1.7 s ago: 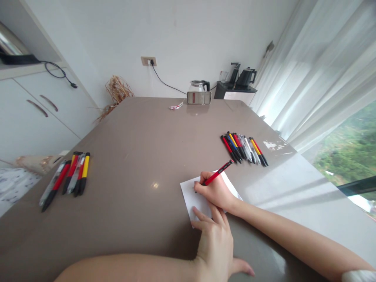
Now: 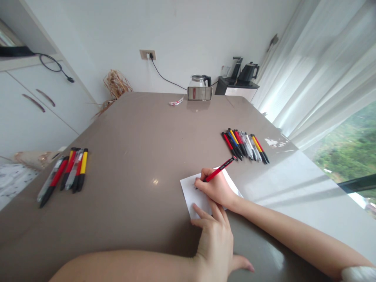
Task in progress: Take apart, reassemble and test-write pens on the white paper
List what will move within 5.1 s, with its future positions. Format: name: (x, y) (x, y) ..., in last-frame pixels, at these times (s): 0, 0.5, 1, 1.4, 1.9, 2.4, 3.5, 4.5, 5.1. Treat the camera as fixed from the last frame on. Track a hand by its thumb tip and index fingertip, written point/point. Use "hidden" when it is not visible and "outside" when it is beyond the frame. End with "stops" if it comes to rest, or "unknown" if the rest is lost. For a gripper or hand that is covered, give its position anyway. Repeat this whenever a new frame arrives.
red pen: (217, 172) (217, 172) (216, 171) (217, 172) (216, 171) (217, 172) (216, 172) (222, 169) (216, 144)
white paper sheet: (203, 197) (203, 197) (203, 197) (203, 197) (203, 197) (203, 197) (203, 197) (203, 197) (216, 188)
left hand: (253, 271)/(221, 204) (251, 268)/(221, 205) (251, 268)/(221, 204) (250, 268)/(220, 204) (252, 270)/(220, 204) (252, 270)/(220, 204) (250, 268)/(220, 204) (251, 268)/(222, 204) (237, 229)/(213, 199)
right hand: (200, 182)/(204, 186) (200, 182)/(203, 188) (200, 182)/(204, 188) (200, 183)/(204, 188) (200, 183)/(205, 187) (200, 182)/(205, 187) (201, 184)/(206, 188) (203, 174)/(209, 179) (215, 155)/(214, 157)

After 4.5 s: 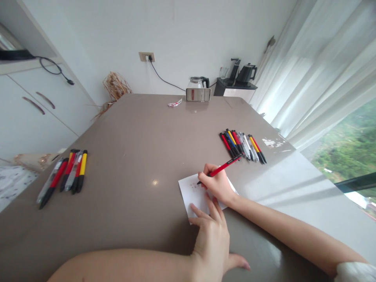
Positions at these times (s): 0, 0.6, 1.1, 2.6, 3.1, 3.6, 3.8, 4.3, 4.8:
red pen: (220, 169) (213, 144) (207, 146) hidden hidden hidden hidden hidden hidden
white paper sheet: (202, 197) (212, 187) (210, 191) stops
yellow pen barrel: (83, 165) (83, 165) (83, 165) hidden hidden (127, 146) (145, 143) (186, 147) (201, 156)
left hand: (247, 266)/(219, 204) (234, 228)/(211, 198) (209, 139)/(207, 123) unknown
right hand: (201, 174)/(207, 179) (212, 155)/(212, 157) (205, 168)/(214, 176) (240, 149)/(241, 150) (236, 148)/(241, 150) (235, 147)/(239, 150) (229, 147)/(232, 150) (213, 157)/(211, 154) (210, 158)/(207, 155)

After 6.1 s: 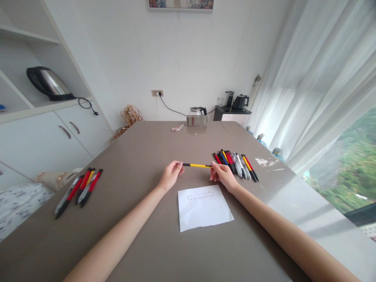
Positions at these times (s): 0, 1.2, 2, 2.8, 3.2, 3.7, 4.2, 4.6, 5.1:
yellow pen barrel: (198, 165) (199, 165) (197, 160) (199, 162) (206, 169) stops
black pen grip section: (186, 164) (186, 165) (183, 163) (184, 164) (193, 169) stops
left hand: (182, 164)/(184, 167) (181, 163)/(182, 172) (178, 162)/(181, 170) (180, 163)/(182, 170) (188, 170)/(191, 171) (189, 171)/(190, 172) (186, 169)/(184, 178) (185, 167)/(189, 169) (186, 169)/(186, 168)
right hand: (214, 163)/(212, 174) (216, 162)/(214, 173) (210, 172)/(210, 172) (209, 171)/(212, 169) (211, 169)/(211, 176) (215, 165)/(218, 178) (213, 167)/(214, 176) (215, 164)/(215, 175) (215, 164)/(215, 175)

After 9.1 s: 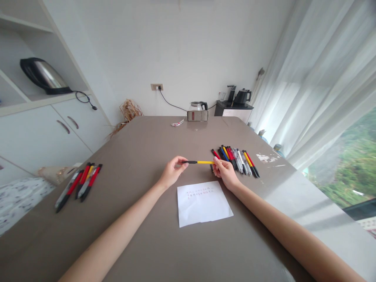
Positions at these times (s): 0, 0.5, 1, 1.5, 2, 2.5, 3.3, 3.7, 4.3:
yellow pen barrel: (205, 162) (205, 162) (205, 162) (205, 161) (202, 162) (205, 170) (207, 169) hidden hidden
black pen grip section: (192, 162) (192, 162) (192, 162) (190, 160) (184, 158) (189, 161) (190, 163) (189, 161) (183, 160)
left hand: (187, 165)/(187, 162) (187, 163)/(189, 164) (186, 164)/(186, 165) (184, 160)/(184, 162) (179, 158)/(179, 157) (189, 162)/(187, 160) (194, 165)/(191, 163) (189, 163)/(188, 161) (185, 160)/(184, 156)
right hand: (217, 159)/(215, 170) (217, 159)/(215, 170) (217, 159)/(216, 170) (217, 159)/(216, 170) (212, 164)/(210, 169) (206, 174)/(202, 167) (205, 173)/(204, 170) (206, 171)/(203, 168) (209, 169)/(206, 168)

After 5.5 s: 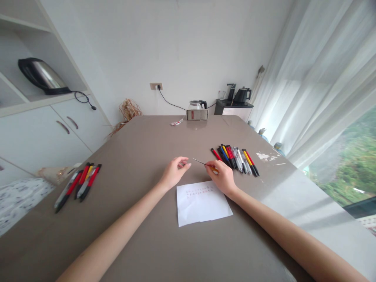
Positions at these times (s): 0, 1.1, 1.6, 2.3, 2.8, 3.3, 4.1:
yellow pen barrel: (214, 170) (213, 169) (213, 169) (212, 171) (210, 170) (210, 169) (207, 166)
black pen grip section: (180, 166) hidden hidden hidden (184, 173) (184, 173) hidden
thin ink refill: (200, 161) (201, 161) (201, 162) (199, 163) (192, 160) (190, 164) hidden
left hand: (190, 165)/(189, 161) (191, 168)/(191, 166) (190, 169)/(190, 168) (198, 167)/(199, 167) (188, 157)/(188, 159) (190, 157)/(189, 159) (195, 162)/(194, 161)
right hand: (209, 167)/(207, 166) (210, 167)/(207, 167) (209, 168)/(207, 166) (207, 169)/(205, 168) (206, 170)/(204, 168) (207, 168)/(205, 169) (209, 169)/(201, 161)

